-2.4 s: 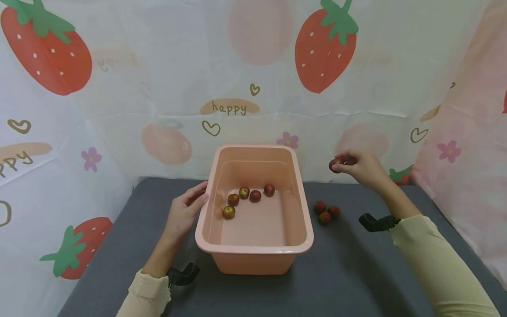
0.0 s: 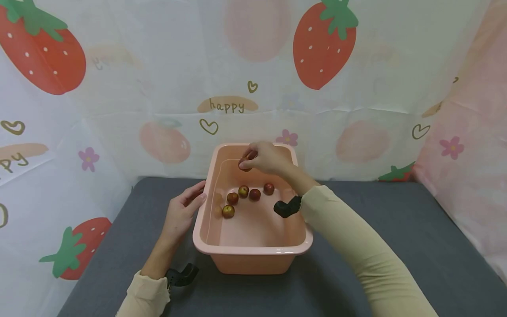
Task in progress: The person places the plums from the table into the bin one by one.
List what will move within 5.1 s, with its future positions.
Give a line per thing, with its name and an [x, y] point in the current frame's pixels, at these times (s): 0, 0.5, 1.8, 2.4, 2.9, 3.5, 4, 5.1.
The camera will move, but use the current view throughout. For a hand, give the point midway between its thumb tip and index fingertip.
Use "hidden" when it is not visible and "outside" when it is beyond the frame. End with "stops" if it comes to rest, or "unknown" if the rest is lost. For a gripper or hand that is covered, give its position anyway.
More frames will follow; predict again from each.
dark red plum: [244, 165] [242, 175] [273, 214] stops
right hand: [238, 165] [236, 174] [236, 177] [242, 163] [279, 156] [312, 179] [315, 201] [314, 215]

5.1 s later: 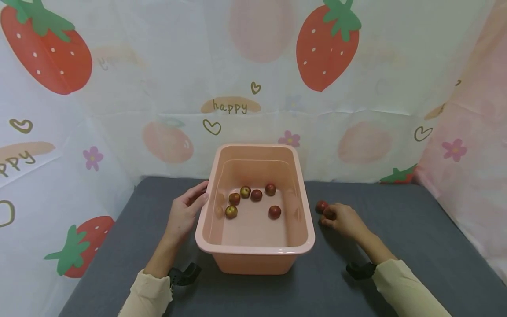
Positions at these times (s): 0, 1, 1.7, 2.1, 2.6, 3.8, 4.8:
red-orange plum: [325, 218] [326, 219] [330, 203] [329, 190] [322, 168] [270, 150] [248, 170]
right hand: [316, 216] [317, 214] [321, 198] [322, 186] [315, 165] [265, 148] [243, 170]

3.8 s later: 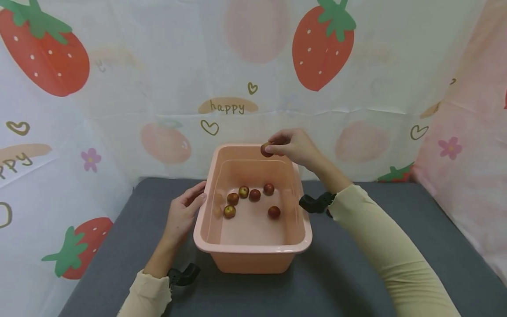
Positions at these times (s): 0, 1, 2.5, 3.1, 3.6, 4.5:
red-orange plum: [267, 150] [246, 170] [246, 205] stops
right hand: [263, 148] [241, 170] [243, 169] [279, 150] [311, 171] [323, 205]

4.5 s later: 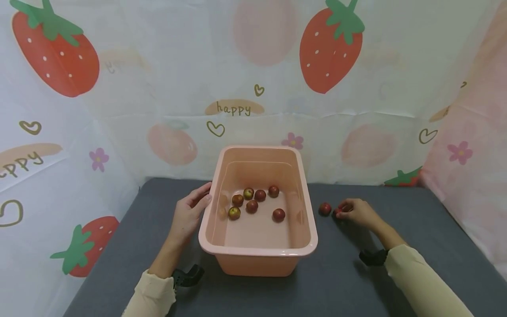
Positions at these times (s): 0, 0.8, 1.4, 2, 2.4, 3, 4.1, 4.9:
dark red plum: [337, 214] [340, 209] [341, 183] [327, 166] [314, 156] [297, 148] [262, 160] [258, 175]
right hand: [328, 208] [330, 204] [331, 179] [319, 164] [308, 155] [292, 148] [258, 158] [254, 176]

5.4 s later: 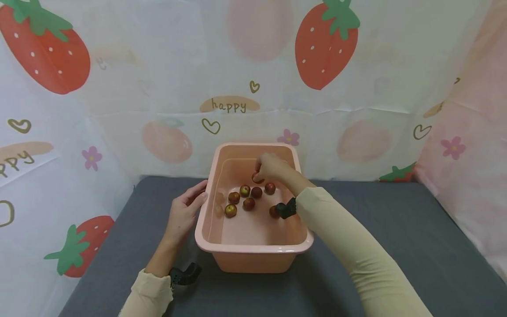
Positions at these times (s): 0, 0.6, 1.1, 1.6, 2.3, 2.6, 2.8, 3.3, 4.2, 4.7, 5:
dark red plum: [257, 178] [277, 196] stops
dark red plum: [320, 206] [320, 206] [320, 206] [320, 206] [320, 206] [320, 206] [320, 206] [320, 206] [320, 206] [326, 198] [327, 195]
right hand: [252, 177] [255, 177] [249, 160] [272, 146] [309, 165] [314, 178] [314, 186] [315, 196] [310, 199] [316, 193] [317, 188]

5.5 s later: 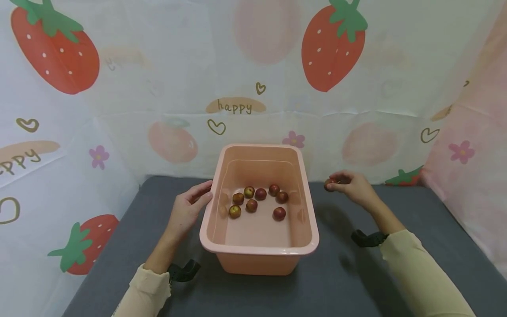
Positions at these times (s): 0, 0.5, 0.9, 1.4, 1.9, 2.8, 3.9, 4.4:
dark red plum: [330, 185] [325, 172] [319, 161] [307, 152] [297, 146] [275, 150] [265, 169] [262, 175]
right hand: [319, 180] [315, 168] [309, 159] [299, 150] [288, 145] [267, 148] [257, 169] [255, 175]

